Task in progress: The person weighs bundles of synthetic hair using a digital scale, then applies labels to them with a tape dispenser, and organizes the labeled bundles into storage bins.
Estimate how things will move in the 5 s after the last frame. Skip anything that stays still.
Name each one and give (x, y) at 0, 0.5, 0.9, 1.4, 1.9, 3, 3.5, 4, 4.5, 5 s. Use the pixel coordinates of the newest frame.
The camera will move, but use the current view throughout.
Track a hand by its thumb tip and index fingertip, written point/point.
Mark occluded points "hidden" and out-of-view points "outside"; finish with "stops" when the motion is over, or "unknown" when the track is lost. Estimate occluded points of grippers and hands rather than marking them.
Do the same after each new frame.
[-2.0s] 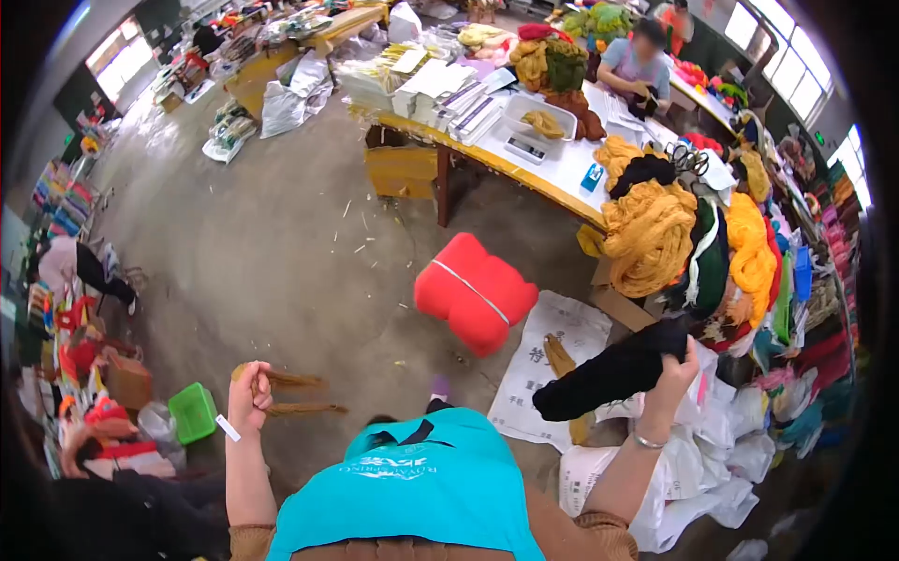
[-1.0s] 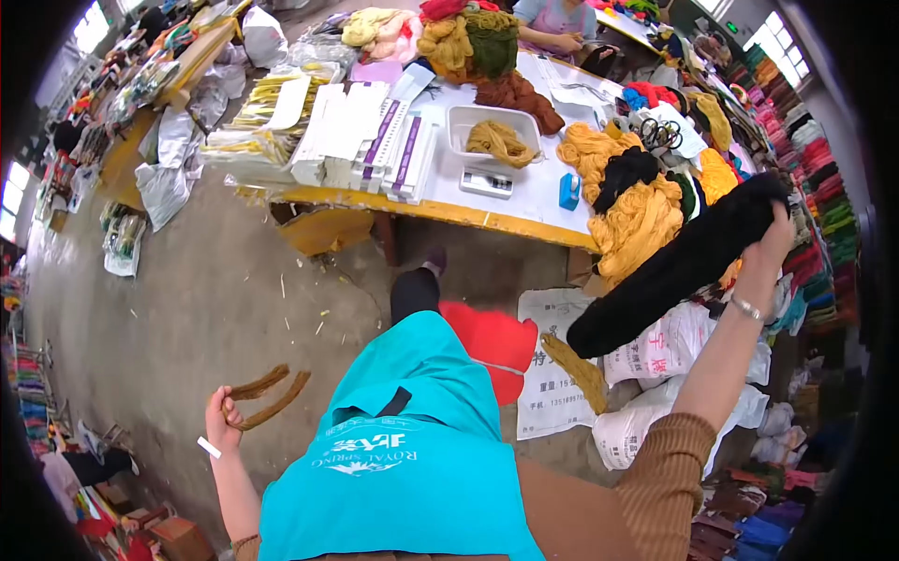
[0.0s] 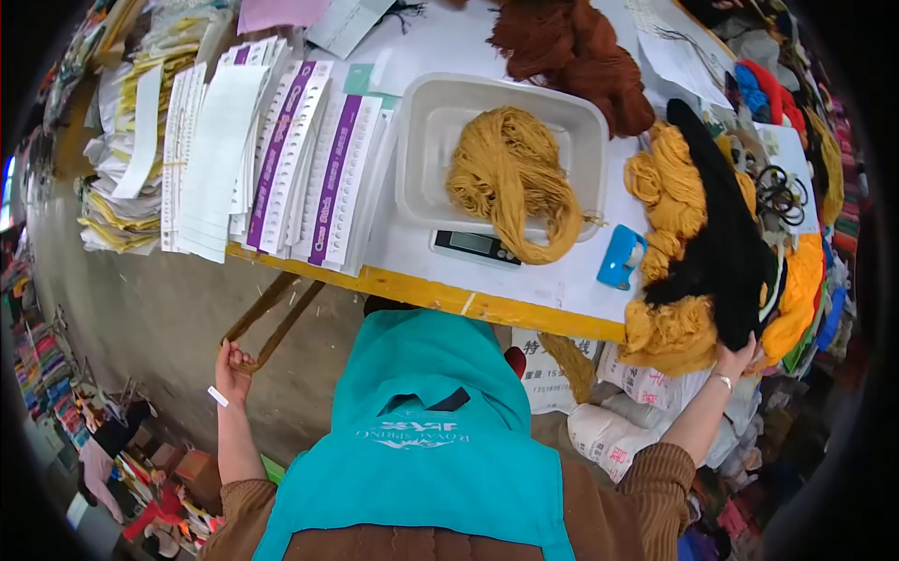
thin golden-brown yarn bunch: (253, 334) (294, 345) (324, 431) (429, 333) (402, 301) (424, 325) (269, 424) (255, 387) (255, 417) (275, 381)
thick golden-brown yarn bundle: (513, 175) (513, 175) (513, 175) (504, 229) (503, 228) (496, 248) (586, 133) (664, 54) (630, 108) (490, 226)
small white label: (218, 397) (276, 409) (310, 474) (387, 356) (407, 340) (378, 352) (266, 465) (242, 455) (252, 449) (259, 442)
left hand: (223, 342)/(233, 346) (255, 356)/(269, 334) (283, 438)/(288, 423) (469, 324)/(486, 304) (476, 293)/(478, 279) (444, 301)/(457, 297) (228, 410)/(245, 423) (208, 423)/(214, 425) (224, 426)/(226, 422) (230, 409)/(232, 403)
right hand: (753, 330)/(750, 321) (651, 301)/(662, 288) (541, 266)/(550, 260) (515, 302)/(512, 300) (507, 294)/(494, 294) (512, 278)/(506, 272) (764, 26)/(776, 58) unknown

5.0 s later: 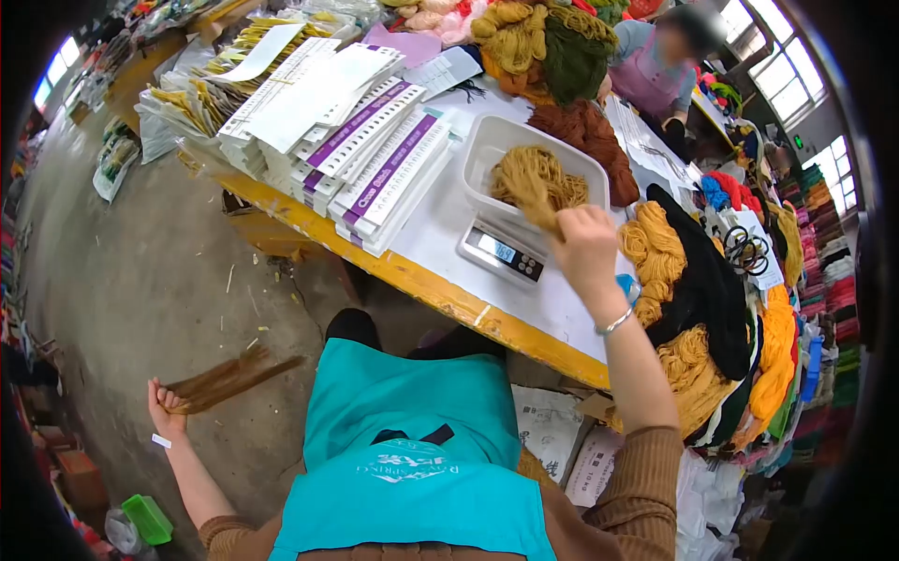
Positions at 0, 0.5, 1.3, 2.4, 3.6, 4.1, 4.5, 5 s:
thin golden-brown yarn bunch: (214, 384) (227, 355) (232, 366) (286, 377) (377, 342) (388, 334) (388, 331) (232, 325)
thick golden-brown yarn bundle: (538, 185) (541, 194) (537, 192) (352, 385) (446, 358) (452, 347) (457, 343) (493, 365)
small white label: (162, 440) (174, 408) (178, 427) (223, 438) (334, 415) (338, 410) (337, 404) (152, 379)
left hand: (147, 382)/(153, 378) (170, 328)/(183, 318) (177, 341)/(197, 326) (277, 345)/(323, 312) (428, 348)/(436, 320) (419, 328)/(449, 318) (428, 329)/(451, 322) (137, 288)/(151, 256)
right hand: (556, 231)/(563, 223) (554, 275)/(573, 236) (551, 242)/(553, 229) (396, 315)/(371, 315) (445, 358)/(443, 351) (443, 347)/(436, 326) (451, 339)/(445, 326) (543, 350)/(537, 342)

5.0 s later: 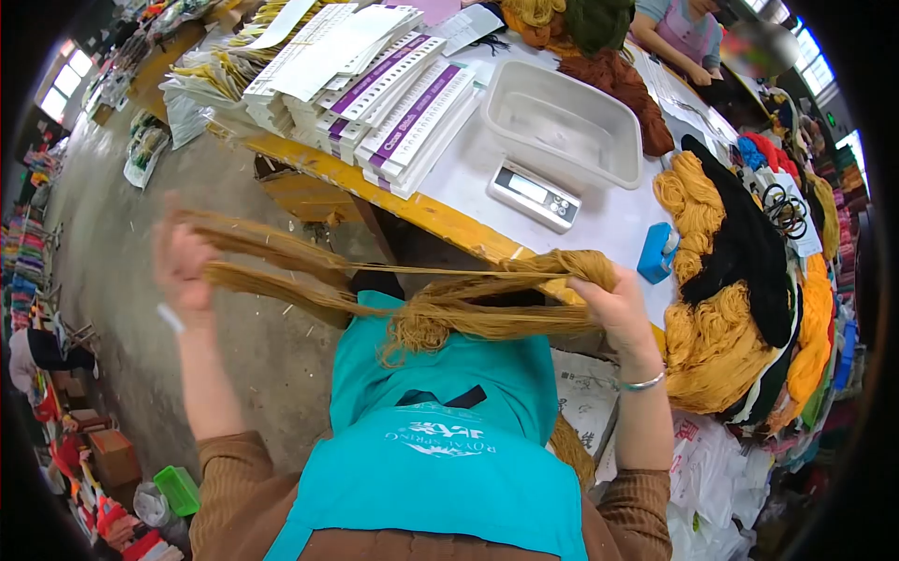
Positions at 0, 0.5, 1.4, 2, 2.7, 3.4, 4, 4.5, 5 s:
thin golden-brown yarn bunch: (253, 264) (177, 317) (353, 298) (356, 292) (380, 288) (412, 288) (376, 315) (395, 292) (408, 282)
thick golden-brown yarn bundle: (520, 295) (481, 275) (412, 338) (436, 278) (459, 329) (438, 307) (474, 310) (478, 294) (481, 294)
small white label: (170, 318) (186, 341) (380, 321) (473, 300) (459, 281) (447, 331) hidden hidden hidden
left hand: (159, 231)/(174, 200) (184, 268)/(206, 244) (469, 304)/(475, 317) (473, 287)/(457, 320) (460, 304)/(460, 282) (452, 311)/(445, 331) (476, 323)/(476, 296) (460, 288)/(463, 286) (459, 281)/(458, 282)
right hand: (575, 283)/(569, 275) (495, 278)/(479, 263) (399, 319)/(398, 307) (481, 305)/(486, 290) (467, 277)/(450, 257) (465, 338)/(452, 328) (473, 315)/(478, 306) (662, 278)/(657, 277) (666, 255)/(664, 260)

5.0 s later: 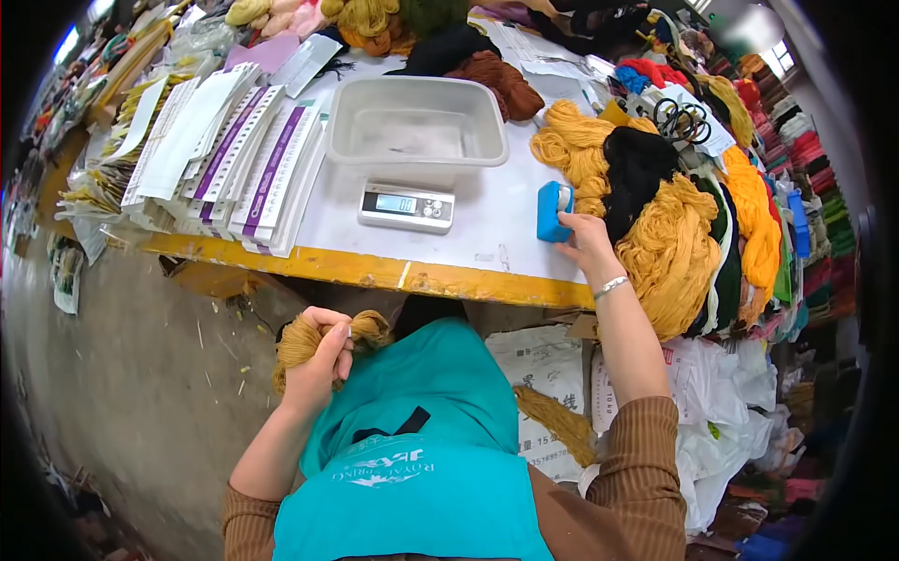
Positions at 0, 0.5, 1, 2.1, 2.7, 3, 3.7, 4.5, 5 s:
thin golden-brown yarn bunch: (298, 344) (295, 349) (298, 342) (279, 363) (279, 357) (280, 357) (275, 372) (340, 348) (290, 374)
thick golden-brown yarn bundle: (368, 330) (367, 332) (369, 328) (369, 298) (386, 307) (391, 314) (403, 358) (374, 354) (656, 435)
small white label: hidden hidden hidden hidden (347, 326) hidden hidden (387, 382) hidden
left hand: (342, 326)/(343, 326) (342, 330)/(343, 328) (344, 324)/(346, 322) (336, 305)/(351, 313) (350, 336)/(349, 326) (345, 329)/(346, 330) (336, 359)/(334, 358) (377, 344)/(392, 346) (198, 296)/(208, 317)
right hand: (562, 213)/(562, 218) (566, 214)/(571, 219) (555, 229)/(555, 234) (355, 313)/(351, 308) (355, 314)/(352, 306) (353, 323)/(349, 313) (354, 350)/(348, 377) (426, 383)/(430, 387) (760, 475)/(761, 462)

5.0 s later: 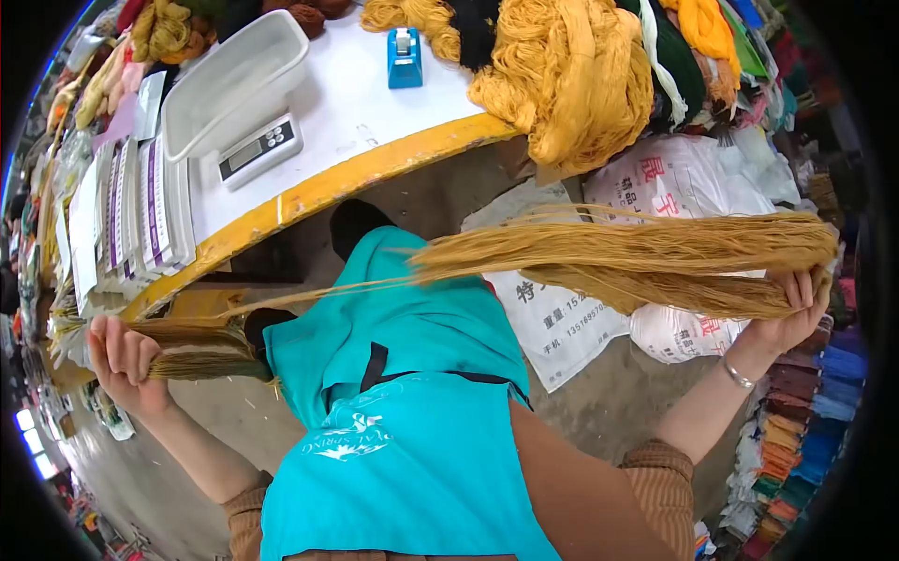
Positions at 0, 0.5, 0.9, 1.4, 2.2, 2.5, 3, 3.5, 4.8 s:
thin golden-brown yarn bunch: (183, 353) (154, 377) (153, 393) (192, 323) (336, 187) (327, 187) (464, 133) (463, 136) (480, 137)
thick golden-brown yarn bundle: (674, 255) (689, 286) (667, 305) (646, 321) (579, 283) (579, 283) (579, 283) (579, 283) (611, 267)
golden-brown yarn bundle: (597, 285) (597, 285) (597, 285) (597, 285) (597, 285) (597, 285) (597, 285) (597, 285) (612, 267)
left hand: (91, 331)/(99, 340) (66, 372)/(75, 392) (75, 389)/(81, 398) (103, 306)/(109, 296) (285, 168)/(315, 137) (362, 170)/(395, 146) (484, 143)/(483, 149) (469, 136)/(448, 138) (491, 144)/(479, 141)
right hand: (822, 281)/(817, 259) (750, 275)/(749, 268) (730, 293)/(730, 290) (715, 309)/(717, 308) (493, 264)/(490, 259) (473, 230)/(469, 230) (528, 290)/(527, 291) (527, 276)/(528, 273) (603, 267)/(597, 266)

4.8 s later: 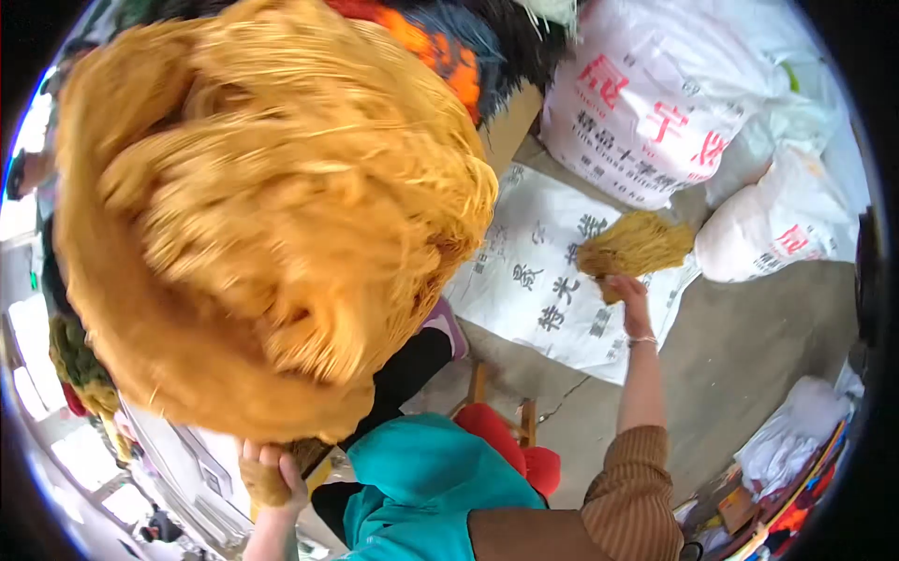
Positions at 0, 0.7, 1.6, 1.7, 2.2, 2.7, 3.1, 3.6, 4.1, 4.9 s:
thin golden-brown yarn bunch: (267, 480) (237, 482) outside outside outside outside outside outside hidden hidden
thick golden-brown yarn bundle: (632, 255) (742, 335) (572, 381) stops
golden-brown yarn bundle: (635, 238) (754, 307) (568, 375) stops
left hand: (287, 453)/(280, 448) (226, 509)/(249, 511) outside outside outside outside outside unknown
right hand: (617, 281)/(608, 282) (826, 382)/(840, 358) (303, 559)/(268, 536) outside outside outside outside outside unknown

